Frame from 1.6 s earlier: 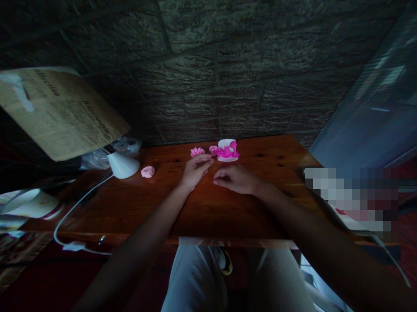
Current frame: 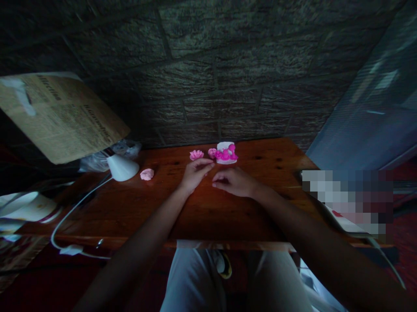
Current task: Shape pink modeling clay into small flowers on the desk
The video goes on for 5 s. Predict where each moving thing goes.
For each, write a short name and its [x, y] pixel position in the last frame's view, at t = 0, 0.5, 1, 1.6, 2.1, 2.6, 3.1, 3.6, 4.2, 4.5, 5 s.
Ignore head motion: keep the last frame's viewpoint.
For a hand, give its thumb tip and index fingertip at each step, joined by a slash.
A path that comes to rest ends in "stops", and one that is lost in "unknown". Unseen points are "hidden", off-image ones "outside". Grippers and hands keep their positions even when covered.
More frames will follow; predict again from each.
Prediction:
left hand: [217, 166]/[214, 163] [217, 166]/[215, 164] [218, 167]/[216, 166] [217, 164]/[215, 166] [218, 165]/[216, 166] [219, 169]/[217, 167] [220, 168]/[218, 164] [217, 165]/[218, 161] [219, 168]/[217, 164] [221, 167]/[219, 173] [221, 169]/[218, 170]
right hand: [213, 185]/[211, 187] [213, 188]/[212, 191] [213, 187]/[211, 190] [213, 186]/[212, 189] [213, 186]/[212, 190] [213, 186]/[212, 190] [213, 186]/[212, 189] [220, 171]/[216, 173] [216, 171]/[214, 170] stops

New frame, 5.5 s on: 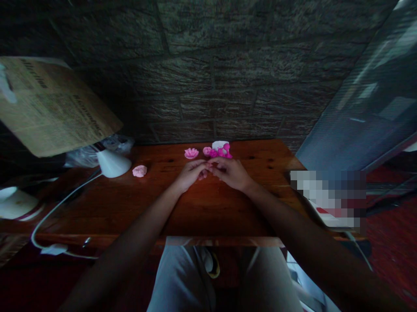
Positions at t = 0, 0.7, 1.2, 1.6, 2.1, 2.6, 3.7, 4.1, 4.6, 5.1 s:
right hand: [209, 169]/[206, 167] [210, 171]/[207, 168] [211, 169]/[208, 168] [211, 171]/[207, 168] [210, 170]/[207, 168] [210, 169]/[207, 166] [210, 169]/[206, 167] [209, 169]/[206, 166] [208, 178]/[206, 180] [209, 180]/[206, 184]

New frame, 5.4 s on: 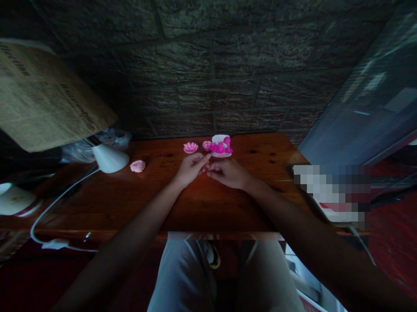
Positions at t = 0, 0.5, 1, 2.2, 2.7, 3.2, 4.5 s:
left hand: [213, 155]/[207, 166] [209, 152]/[208, 160] [208, 152]/[209, 157] [210, 153]/[206, 155] [210, 152]/[205, 156] [212, 156]/[208, 156] [216, 163]/[213, 167]

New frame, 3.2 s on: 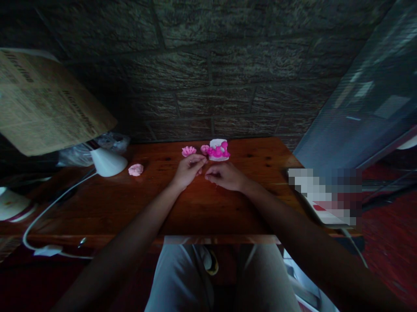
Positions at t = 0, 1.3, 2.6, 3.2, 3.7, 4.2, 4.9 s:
left hand: [209, 160]/[206, 160] [214, 167]/[210, 171] [210, 167]/[207, 163] [210, 163]/[208, 162] [211, 166]/[206, 166] [210, 166]/[209, 161] [209, 165]/[209, 157]
right hand: [207, 177]/[205, 182] [207, 180]/[203, 183] [206, 179]/[207, 183] [206, 179]/[205, 183] [206, 179]/[206, 183] [208, 176]/[206, 180] [210, 167]/[206, 162]

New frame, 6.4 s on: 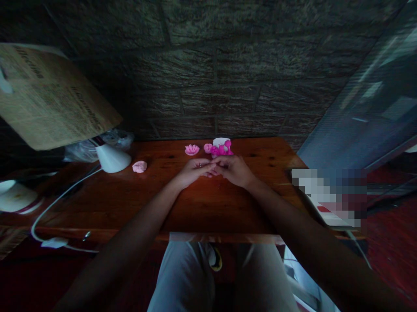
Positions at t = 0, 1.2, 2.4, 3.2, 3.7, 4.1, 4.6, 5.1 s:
small pink clay piece: [214, 162] [213, 161] [209, 159] [216, 153] [222, 171] stops
left hand: [216, 166]/[217, 169] [215, 166]/[213, 166] [210, 158]/[212, 161] [208, 153]/[210, 161] [209, 154]/[208, 155] [215, 165]/[215, 158] [212, 157]/[212, 159] [211, 156]/[213, 166]
right hand: [212, 168]/[210, 169] [211, 170]/[205, 163] [209, 164]/[205, 161] [211, 156]/[212, 159] [217, 149]/[222, 159] [210, 157]/[213, 169] [213, 155]/[212, 160] [210, 161]/[209, 162]

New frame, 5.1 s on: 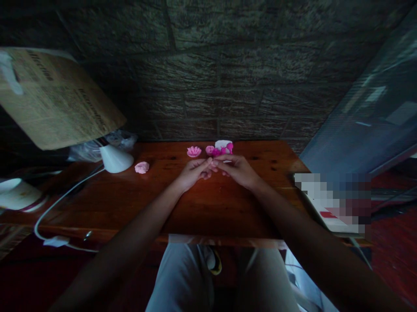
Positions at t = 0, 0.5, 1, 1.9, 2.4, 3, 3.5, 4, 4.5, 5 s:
small pink clay piece: [224, 173] [227, 170] [223, 163] [218, 154] [217, 156] [216, 155] [219, 170] [219, 174] stops
left hand: [213, 158]/[215, 167] [229, 175]/[227, 173] [225, 168]/[224, 161] [217, 160]/[219, 153] [217, 161]/[220, 154] [216, 159]/[218, 153] [222, 173]/[223, 171] [223, 164]/[223, 161] [222, 160]/[224, 155] [221, 157]/[221, 160]
right hand: [212, 163]/[211, 164] [232, 146]/[232, 148] [231, 149]/[230, 146] [224, 156]/[223, 151] [222, 157]/[221, 152] [222, 157]/[223, 152] [223, 160]/[223, 156] [221, 160]/[220, 157] [221, 159]/[223, 153] [221, 156]/[223, 153]

